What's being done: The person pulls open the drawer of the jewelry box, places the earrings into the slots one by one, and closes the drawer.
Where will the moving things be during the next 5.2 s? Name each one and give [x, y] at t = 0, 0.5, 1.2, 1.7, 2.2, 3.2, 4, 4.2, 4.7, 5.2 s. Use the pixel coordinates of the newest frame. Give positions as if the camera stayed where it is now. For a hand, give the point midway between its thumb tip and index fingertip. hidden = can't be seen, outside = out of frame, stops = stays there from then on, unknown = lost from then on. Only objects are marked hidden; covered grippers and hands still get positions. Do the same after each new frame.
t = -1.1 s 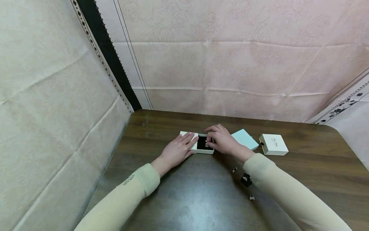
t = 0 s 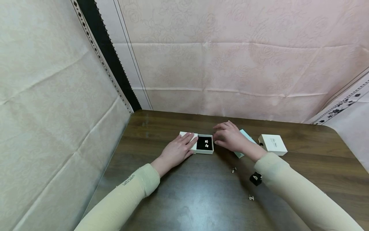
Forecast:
white drawer jewelry box: hidden [196, 143] [195, 143] [194, 143] [193, 143] [191, 142] [190, 142] stops
right hand: [214, 141] [214, 143] [213, 145] [209, 145] [207, 145] [204, 144] [201, 144] stops

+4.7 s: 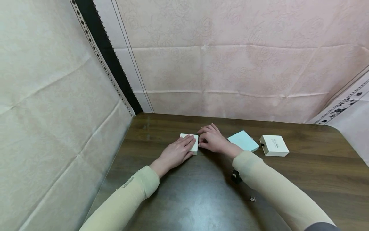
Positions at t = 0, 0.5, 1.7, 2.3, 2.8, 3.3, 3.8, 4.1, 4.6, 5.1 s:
light blue drawer jewelry box: [243, 142] [243, 142] [241, 144] [242, 145] [241, 145] [239, 144] [235, 144] [233, 144] [229, 145] [228, 146]
right hand: [199, 145] [199, 146] [233, 137] [242, 145] [240, 148] [236, 150] [231, 148] [228, 147] [223, 148] [222, 149]

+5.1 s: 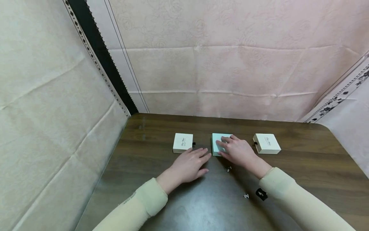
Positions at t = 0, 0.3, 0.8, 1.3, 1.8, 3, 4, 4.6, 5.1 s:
left hand: [208, 163] [211, 158] [220, 152] [227, 149] [229, 147] unknown
right hand: [216, 147] [219, 147] [233, 145] [240, 143] [241, 142] [234, 144] [238, 145] [245, 146] [246, 146]

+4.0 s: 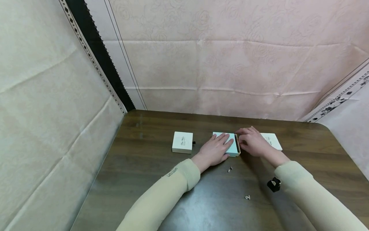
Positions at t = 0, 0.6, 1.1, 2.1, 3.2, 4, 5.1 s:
right hand: [239, 145] [246, 146] [248, 146] [244, 153] [234, 168] stops

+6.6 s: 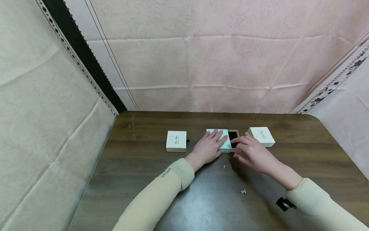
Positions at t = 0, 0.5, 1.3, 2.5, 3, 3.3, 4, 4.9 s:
small pearl stud earring: [234, 156] [236, 143] [232, 137] stops
right hand: [235, 155] [237, 144] [233, 137] [232, 137] [232, 136] [232, 136] [234, 143] [231, 163]

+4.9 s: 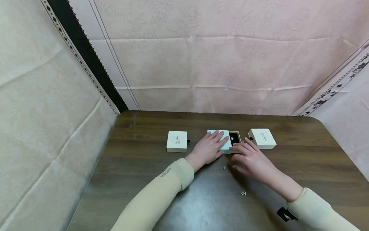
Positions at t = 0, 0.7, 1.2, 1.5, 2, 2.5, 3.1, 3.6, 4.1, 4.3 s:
small pearl stud earring: [224, 167] [224, 167] [224, 168] [224, 169] [228, 168] [232, 159] [236, 148] [237, 142] stops
right hand: [232, 164] [226, 169] [224, 169] [223, 170] [228, 169] [232, 159] [236, 147] [236, 142] stops

